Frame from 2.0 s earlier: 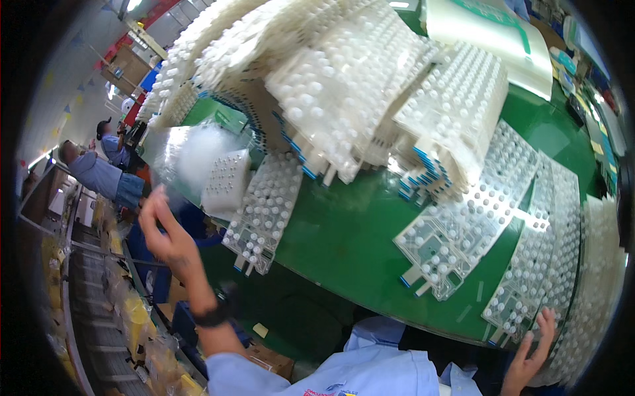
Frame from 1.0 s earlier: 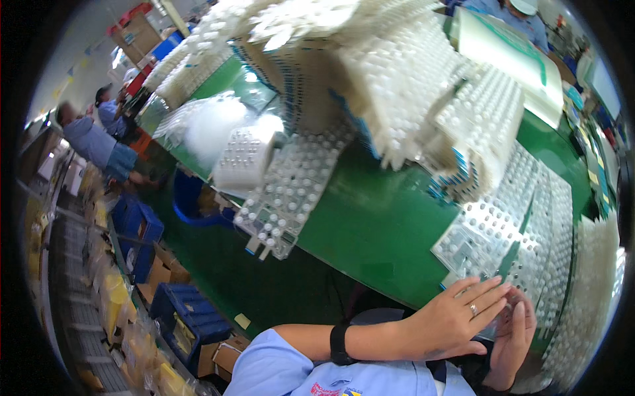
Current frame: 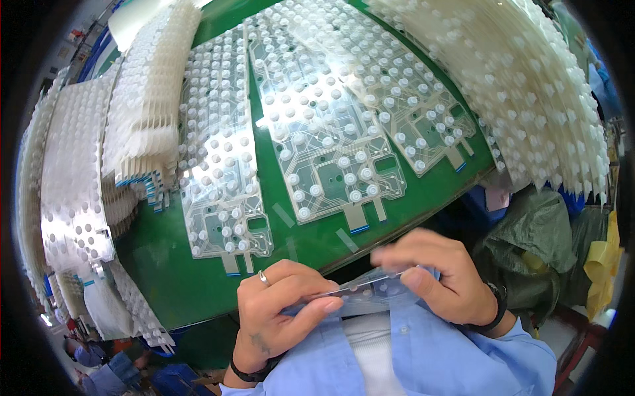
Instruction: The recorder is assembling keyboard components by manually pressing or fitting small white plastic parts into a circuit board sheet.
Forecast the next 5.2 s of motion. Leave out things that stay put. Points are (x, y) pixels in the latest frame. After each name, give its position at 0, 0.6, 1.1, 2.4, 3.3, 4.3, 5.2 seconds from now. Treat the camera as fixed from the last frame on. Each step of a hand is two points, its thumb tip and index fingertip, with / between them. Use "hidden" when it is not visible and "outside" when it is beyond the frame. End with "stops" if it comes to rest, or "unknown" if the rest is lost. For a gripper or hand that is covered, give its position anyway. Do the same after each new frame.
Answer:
clear sticker backing sheet: (369, 293) (383, 276) (390, 275) (393, 272) (381, 279) (381, 283) (260, 293)
left hand: (338, 298)/(330, 285) (372, 275)/(353, 269) (372, 283)/(350, 275) (370, 283)/(349, 274) (356, 279)/(333, 279) (360, 291)/(333, 285) (237, 293)/(227, 291)
right hand: (393, 285)/(385, 267) (442, 163)/(439, 158) (411, 195)/(410, 192) (414, 205)/(424, 157) (443, 220)/(441, 206) (411, 175)/(410, 170) (375, 255)/(348, 216)

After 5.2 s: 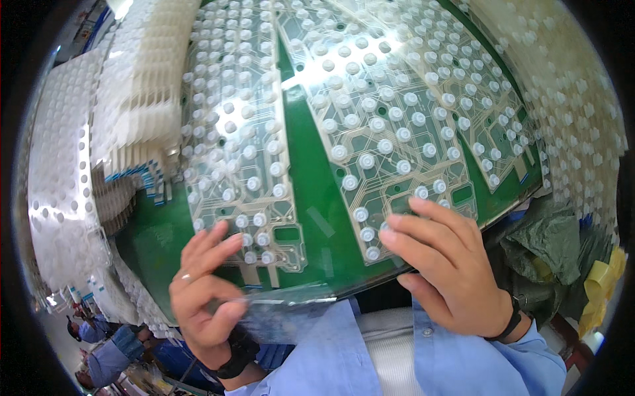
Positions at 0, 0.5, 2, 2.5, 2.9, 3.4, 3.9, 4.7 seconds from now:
clear sticker backing sheet: (286, 312) (380, 310) (394, 304) (394, 304) (394, 302) (367, 317) (378, 304) (377, 315)
keyboard membrane sheet with white domes: (382, 124) (425, 98) stops
keyboard membrane sheet with white domes: (238, 134) (303, 131) (302, 142) stops
left hand: (260, 318)/(245, 305) (374, 309)/(346, 298) (384, 320)/(345, 312) (382, 320)/(344, 312) (380, 318)/(345, 311) (364, 315)/(330, 311) (360, 301)/(324, 307) (364, 311)/(329, 314)
right hand: (418, 270)/(400, 231) (398, 307)/(396, 292) (415, 226)/(415, 222) (414, 227)/(415, 222) (417, 241)/(414, 221) (401, 315)/(395, 296) (403, 304)/(401, 294) (418, 217)/(413, 207)

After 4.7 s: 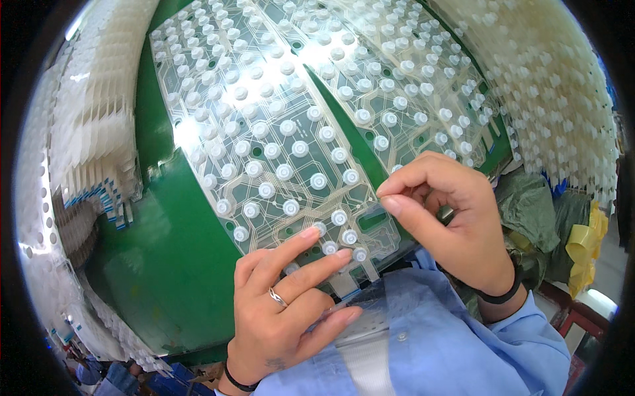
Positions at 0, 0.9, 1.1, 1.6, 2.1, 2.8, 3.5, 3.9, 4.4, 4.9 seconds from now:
clear sticker backing sheet: (365, 312) (378, 312) (377, 313) (334, 326) (341, 316) (340, 319) (372, 318) (345, 345) (378, 346) (312, 318)
keyboard membrane sheet with white domes: (382, 84) (382, 84) (382, 84) (374, 93) (361, 51) (247, 113) (279, 100) hidden hidden hidden
keyboard membrane sheet with white domes: (268, 144) (268, 144) (268, 144) (268, 144) (268, 144) (268, 144) (268, 144) (268, 144) (336, 141) (567, 32)
keyboard membrane sheet with white domes: (446, 79) (446, 79) (446, 79) (446, 79) (446, 79) (446, 79) outside (258, 115) (353, 152) hidden
left hand: (351, 310)/(315, 318) (359, 321)/(313, 321) (357, 320)/(311, 320) (304, 326)/(272, 328) (314, 305)/(288, 310) (312, 307)/(288, 308) (343, 298)/(322, 293) (307, 340)/(280, 331) (357, 341)/(333, 334) (246, 316)/(240, 310)
right hand: (394, 204)/(387, 195) (383, 203)/(379, 195) (379, 203)/(377, 187) (417, 241)/(394, 189) (479, 176)/(476, 148) (372, 295)/(342, 263) (497, 128)/(500, 110) (389, 294)/(382, 282) (458, 249)/(452, 219) unknown

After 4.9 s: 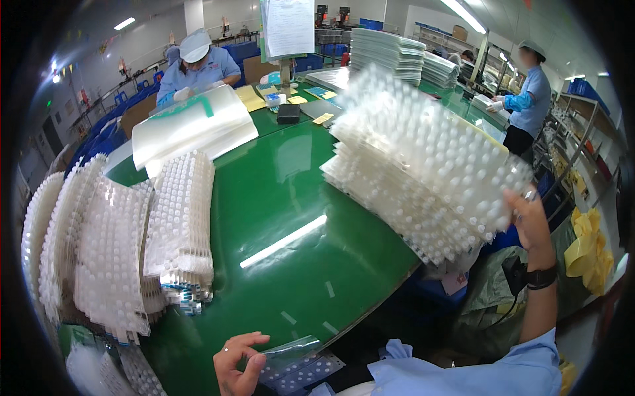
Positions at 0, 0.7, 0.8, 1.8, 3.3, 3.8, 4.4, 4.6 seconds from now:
clear sticker backing sheet: (300, 366) (299, 369) (298, 370) (311, 368) (359, 344) (394, 334) (393, 329) (392, 328)
keyboard membrane sheet with white domes: (432, 148) (360, 194) (360, 194) (360, 194) hidden hidden hidden hidden
keyboard membrane sheet with white domes: (432, 148) (360, 194) (360, 194) (360, 194) hidden hidden hidden hidden
keyboard membrane sheet with white domes: hidden (177, 206) (182, 207) (287, 233) (325, 257) stops
keyboard membrane sheet with white domes: hidden hidden hidden (233, 273) (208, 275) stops
left hand: (262, 357)/(259, 362) (285, 358)/(276, 356) (287, 359)/(276, 358) (294, 360)/(281, 361) (352, 350)/(341, 342) (380, 337)/(362, 333) stops
right hand: (508, 192)/(505, 177) (165, 272)/(161, 251) (165, 260)/(169, 248) (331, 301)/(316, 286) (357, 341)/(349, 321) (396, 285)/(394, 282) (383, 285)/(383, 285) (383, 284)/(382, 284)

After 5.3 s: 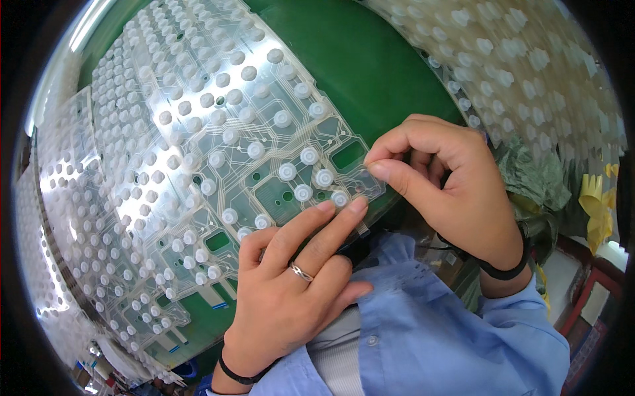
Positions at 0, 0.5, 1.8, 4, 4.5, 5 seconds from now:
clear sticker backing sheet: (387, 272) (385, 272) (364, 280) (359, 288) (382, 278) (383, 273)
left hand: (367, 287)/(328, 278) (363, 290)/(323, 280) (322, 299)/(291, 295) (319, 307)/(289, 305) (346, 263)/(316, 253) (342, 264)/(312, 252)
right hand: (382, 170)/(379, 165) (391, 198)/(410, 108) (364, 131)/(364, 129) (391, 138)/(376, 116) (369, 139)/(365, 121) (368, 133)/(360, 116)

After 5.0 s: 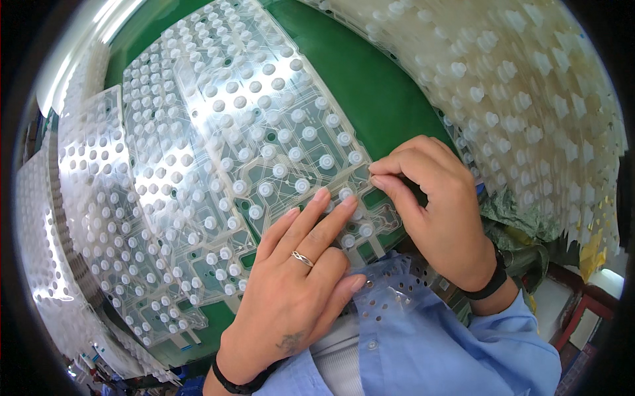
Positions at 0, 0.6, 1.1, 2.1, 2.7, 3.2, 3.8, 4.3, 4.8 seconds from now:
clear sticker backing sheet: (389, 292) (390, 291) (388, 290) (385, 291) (361, 309) (360, 304) (363, 301) stops
left hand: (356, 283)/(332, 272) (356, 283)/(332, 274) (357, 282)/(333, 275) (357, 283)/(335, 274) (362, 326)/(353, 319) (319, 311)/(303, 306) (321, 313)/(301, 307) stops
right hand: (386, 178)/(382, 165) (385, 182)/(385, 172) (389, 181)/(384, 167) (401, 224)/(400, 218) (375, 297)/(371, 289) (393, 185)/(394, 183) (385, 178)/(387, 178) stops

